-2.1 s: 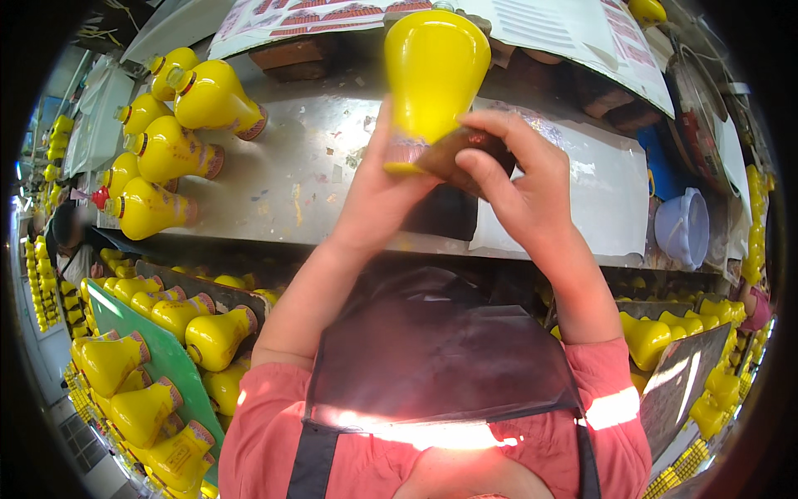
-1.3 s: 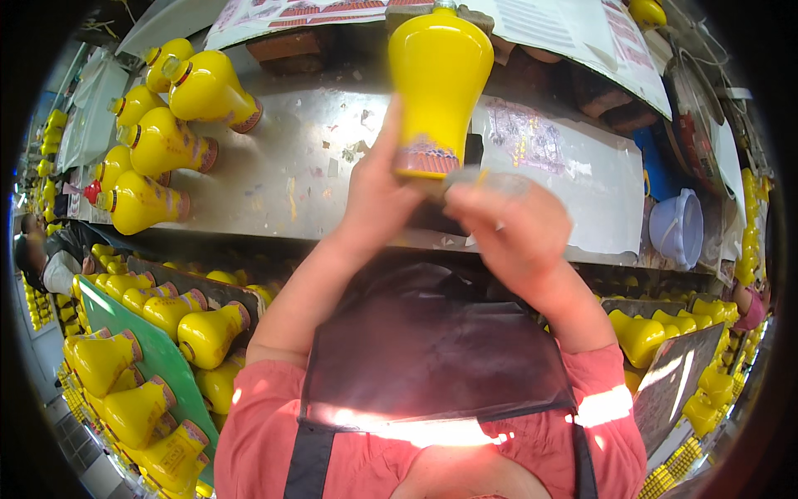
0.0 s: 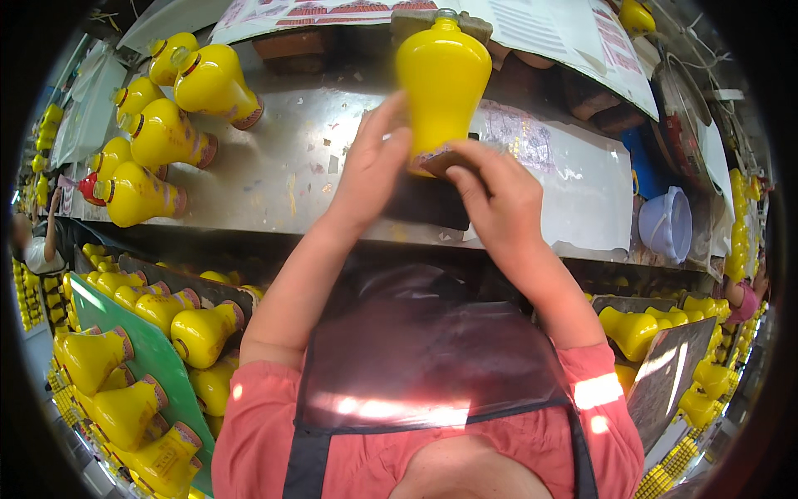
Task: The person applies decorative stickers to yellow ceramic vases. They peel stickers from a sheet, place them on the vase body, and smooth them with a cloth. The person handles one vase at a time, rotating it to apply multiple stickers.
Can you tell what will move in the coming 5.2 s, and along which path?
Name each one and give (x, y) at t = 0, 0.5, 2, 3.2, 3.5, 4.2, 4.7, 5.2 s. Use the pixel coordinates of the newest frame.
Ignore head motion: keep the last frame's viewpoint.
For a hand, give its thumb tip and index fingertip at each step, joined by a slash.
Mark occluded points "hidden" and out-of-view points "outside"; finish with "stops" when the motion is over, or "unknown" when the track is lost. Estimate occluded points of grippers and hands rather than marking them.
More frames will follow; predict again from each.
yellow ceramic vase: (441, 91) (437, 91) (430, 94) (424, 99) (435, 95) stops
flat brown scraper: (446, 161) (465, 150) (597, 127) (627, 153) (617, 146) (555, 111) (523, 124) (497, 135)
calligraphy label sticker: hidden hidden hidden hidden hidden (502, 3) (444, 91) (446, 92)
left hand: (408, 135)/(399, 94) (433, 94)/(411, 61) (429, 121)/(409, 76) (421, 130)/(403, 85) (427, 122)/(398, 72) (441, 103)/(411, 53) (453, 74)/(417, 30) (450, 118)/(400, 53)
right hand: (451, 172)/(450, 149) (470, 148)/(480, 128) (605, 86)/(597, 94) (630, 121)/(635, 102) (645, 110)/(645, 107) (525, 40)/(517, 36) (471, 159)/(448, 128) (468, 76)/(453, 36)

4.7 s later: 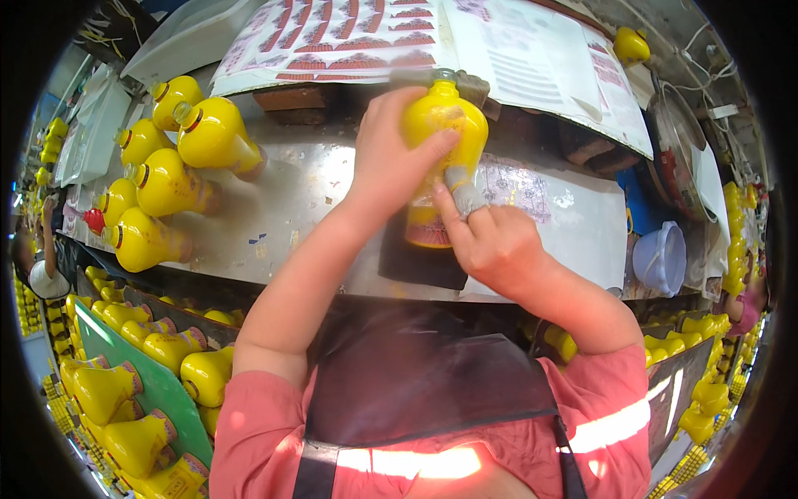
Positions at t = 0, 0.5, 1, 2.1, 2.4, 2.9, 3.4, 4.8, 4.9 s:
flat brown scraper: (517, 193) (491, 201) (486, 205) (471, 250) (472, 250) (479, 215) (473, 213) (487, 253) (486, 253)
left hand: (450, 138)/(415, 88) (447, 181)/(398, 113) (449, 174)/(434, 101) (435, 184)/(391, 124) (431, 188)/(389, 126) (417, 103)/(420, 87) (426, 106)/(422, 92) (413, 185)/(391, 135) (413, 185)/(391, 134)
right hand: (467, 224)/(444, 195) (464, 140)/(450, 98) (464, 150)/(448, 106) (452, 181)/(488, 130) (450, 184)/(488, 132) (454, 144)/(478, 103) (451, 140)/(472, 101) (460, 192)/(488, 132) (460, 191)/(487, 132)

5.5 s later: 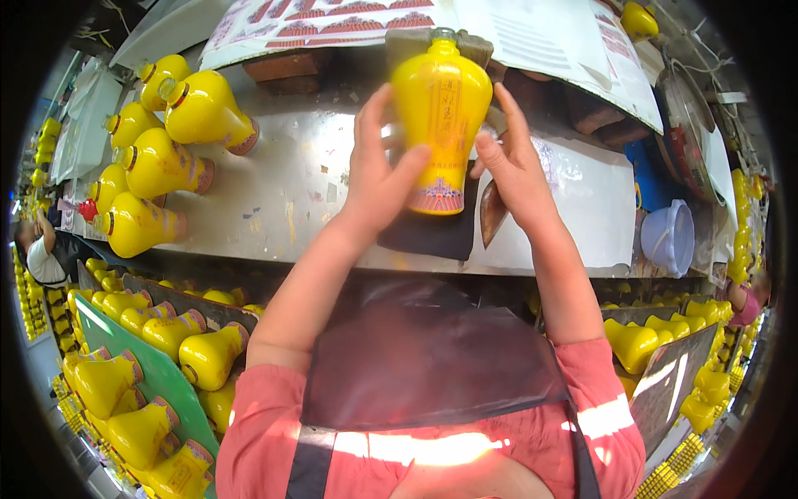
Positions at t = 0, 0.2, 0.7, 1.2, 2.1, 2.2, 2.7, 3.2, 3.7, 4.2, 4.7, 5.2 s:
flat brown scraper: (493, 213) (488, 187) (481, 171) (490, 153) (432, 205) (475, 174) (491, 213) (497, 202) (509, 99) (453, 146) (471, 140) (490, 134)
left hand: (424, 150)/(385, 89) (444, 143)/(411, 74) (456, 138)/(440, 70) (455, 141)/(409, 63) (417, 147)/(387, 89) (419, 151)/(388, 93) (413, 151)/(389, 97) (405, 146)/(383, 94) (425, 157)/(391, 97) (408, 140)/(391, 99) (367, 123)/(396, 98) (430, 137)/(389, 81)
right hand: (469, 139)/(496, 89) (462, 112)/(481, 73) (453, 86)/(468, 65) (447, 75)/(470, 68) (459, 213)/(445, 206) (489, 166)/(483, 155) (461, 156)/(466, 123) (488, 140)/(475, 121) (503, 104)/(528, 85) (473, 170)/(463, 161) (414, 213)/(400, 195) (487, 133)/(499, 107)

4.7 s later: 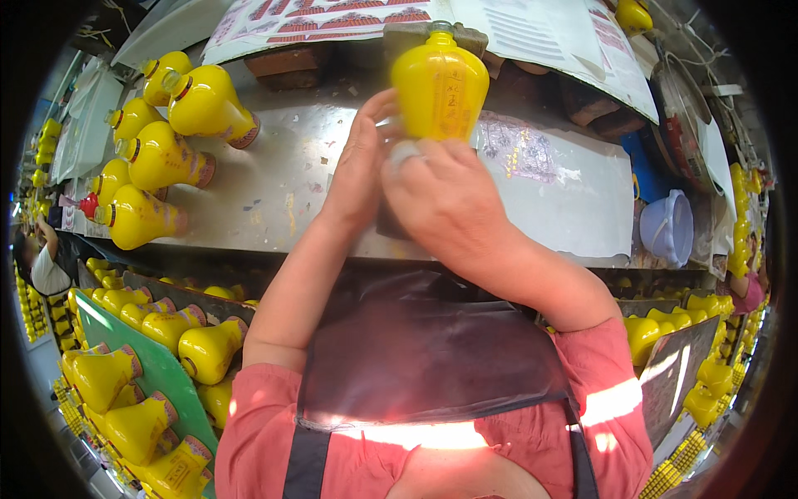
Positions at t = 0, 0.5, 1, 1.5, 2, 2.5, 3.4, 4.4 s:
flat brown scraper: (468, 127) (486, 121) (485, 28) (474, 163) (479, 153) (491, 157) (443, 36) (430, 112)
left hand: (366, 113)/(394, 90) (428, 127)/(387, 73) (431, 59)/(424, 50) (419, 56)/(424, 55) (418, 51)/(422, 52) (420, 61)/(426, 54) (436, 89)/(415, 48) (426, 52)/(427, 37)
right hand: (413, 200)/(399, 182) (483, 121)/(494, 95) (494, 23)/(486, 3) (444, 110)/(451, 54) (444, 106)/(442, 51) (461, 88)/(462, 53) (442, 27)/(443, 20) (455, 157)/(439, 137)

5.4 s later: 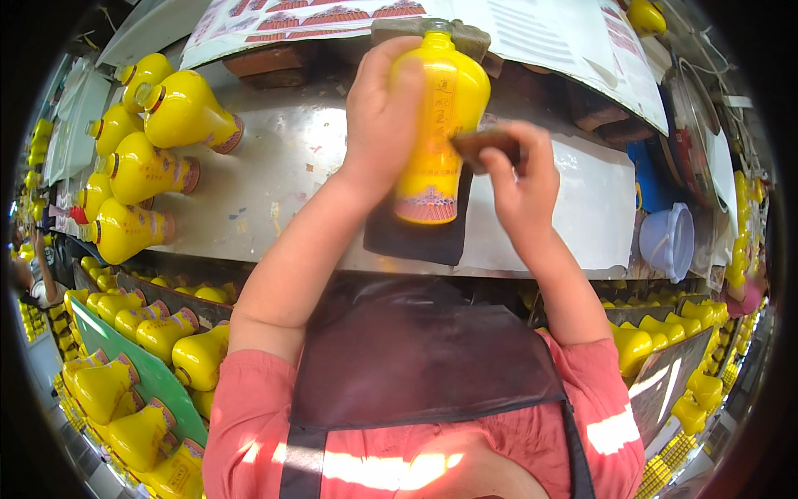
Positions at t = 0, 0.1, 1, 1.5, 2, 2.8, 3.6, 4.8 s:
flat brown scraper: (485, 148) (504, 127) (468, 209) (477, 54) (443, 34) (489, 65) (494, 96) (503, 130)
left hand: (412, 66)/(409, 45) (409, 75)/(392, 42) (418, 163)/(374, 92) (446, 116)/(400, 53) (425, 74)/(408, 51) (401, 45)/(415, 45) (400, 68)/(404, 51) (331, 72)/(377, 68)
right hand: (487, 152)/(498, 129) (506, 123)/(514, 97) (438, 165)/(466, 110) (473, 61)/(484, 17) (437, 24)/(433, 3) (488, 65)/(491, 42) (491, 97)/(509, 69) (492, 149)/(508, 134)

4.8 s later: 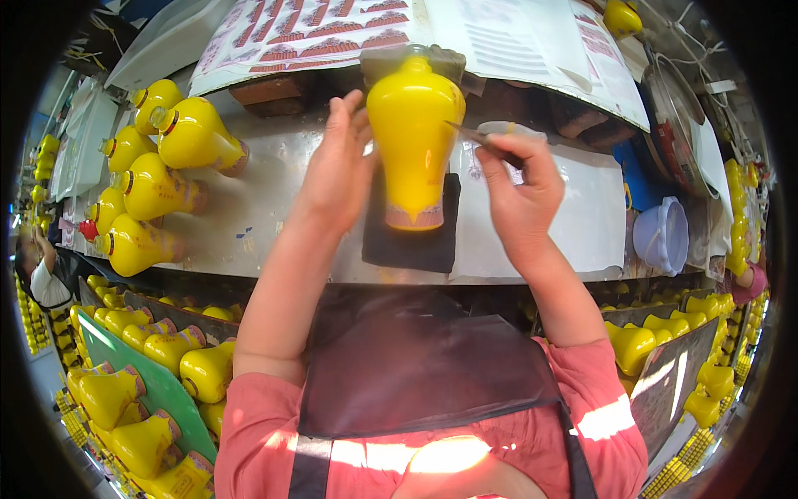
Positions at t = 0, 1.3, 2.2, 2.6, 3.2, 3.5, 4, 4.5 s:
flat brown scraper: (483, 142) (523, 235) (526, 283) (536, 283) (534, 281) (536, 280) (538, 267) (519, 274)
purple and gold picture sticker: hidden (501, 169) (536, 184) (534, 192) (523, 189) (523, 195) (523, 182) (524, 184)
left hand: (328, 99)/(369, 94) (393, 139)/(359, 101) (508, 239)/(532, 212) (511, 250)/(506, 203) (493, 251)/(493, 213) (492, 251)/(488, 218) (492, 237)/(495, 193) (486, 232)/(490, 197)
right hand: (475, 161)/(487, 145) (528, 192)/(527, 188) (536, 268)/(536, 222) (546, 254)/(543, 221) (546, 258)/(544, 218) (547, 250)/(543, 228) (545, 225)/(537, 200) (520, 239)/(505, 220)

